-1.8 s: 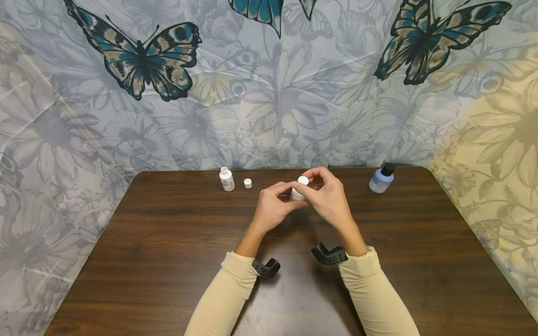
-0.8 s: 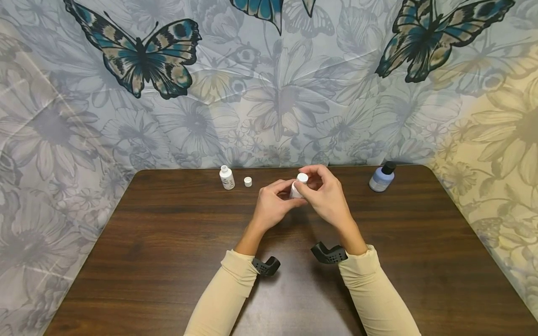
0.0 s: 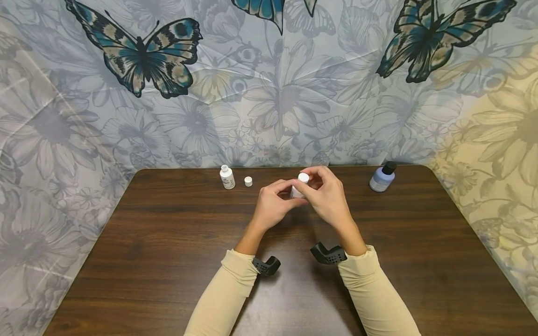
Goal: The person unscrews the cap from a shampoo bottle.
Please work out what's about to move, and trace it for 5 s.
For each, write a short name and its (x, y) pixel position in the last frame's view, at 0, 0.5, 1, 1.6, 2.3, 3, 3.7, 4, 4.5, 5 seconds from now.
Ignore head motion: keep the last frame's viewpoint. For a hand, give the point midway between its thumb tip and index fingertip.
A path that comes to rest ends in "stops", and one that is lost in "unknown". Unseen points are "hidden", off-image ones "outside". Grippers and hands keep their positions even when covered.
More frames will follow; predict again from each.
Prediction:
small white bottle: (298, 189) (296, 189) (288, 182) (280, 174) (274, 168) stops
white bottle cap: (303, 177) (308, 173) (312, 172) (307, 177) (301, 174) (295, 174) stops
left hand: (311, 193) (308, 191) (300, 184) (291, 176) (285, 168) stops
right hand: (305, 178) (312, 172) (315, 169) (311, 177) (305, 174) (300, 173) stops

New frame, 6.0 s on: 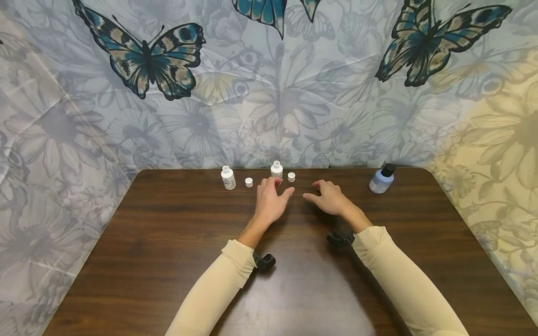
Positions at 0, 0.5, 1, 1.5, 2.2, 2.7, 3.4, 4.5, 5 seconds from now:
blue bottle with black cap: (382, 180) (382, 180) (382, 180) (382, 180) (381, 180) (381, 180) (380, 178) (359, 179) (341, 181)
left hand: (295, 184) (318, 186) (334, 188) (359, 187) (378, 182) (386, 181) (389, 180) (371, 182) (356, 183)
right hand: (317, 190) (341, 194) (375, 183) (397, 169) (398, 166) (395, 166) (396, 166) (371, 170) (353, 171)

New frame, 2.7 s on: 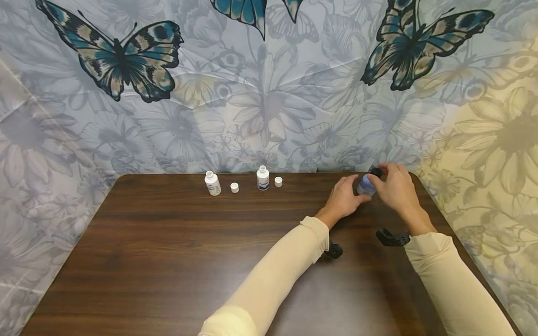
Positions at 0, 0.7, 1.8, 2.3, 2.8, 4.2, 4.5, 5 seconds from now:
blue bottle with black cap: (368, 184) (368, 182) (346, 184) (328, 186) (311, 189) (289, 189) stops
left hand: (373, 185) (376, 185) (358, 186) (343, 187) (325, 190) (304, 190) stops
right hand: (382, 170) (383, 170) (358, 175) (340, 175) (322, 180) (299, 180) stops

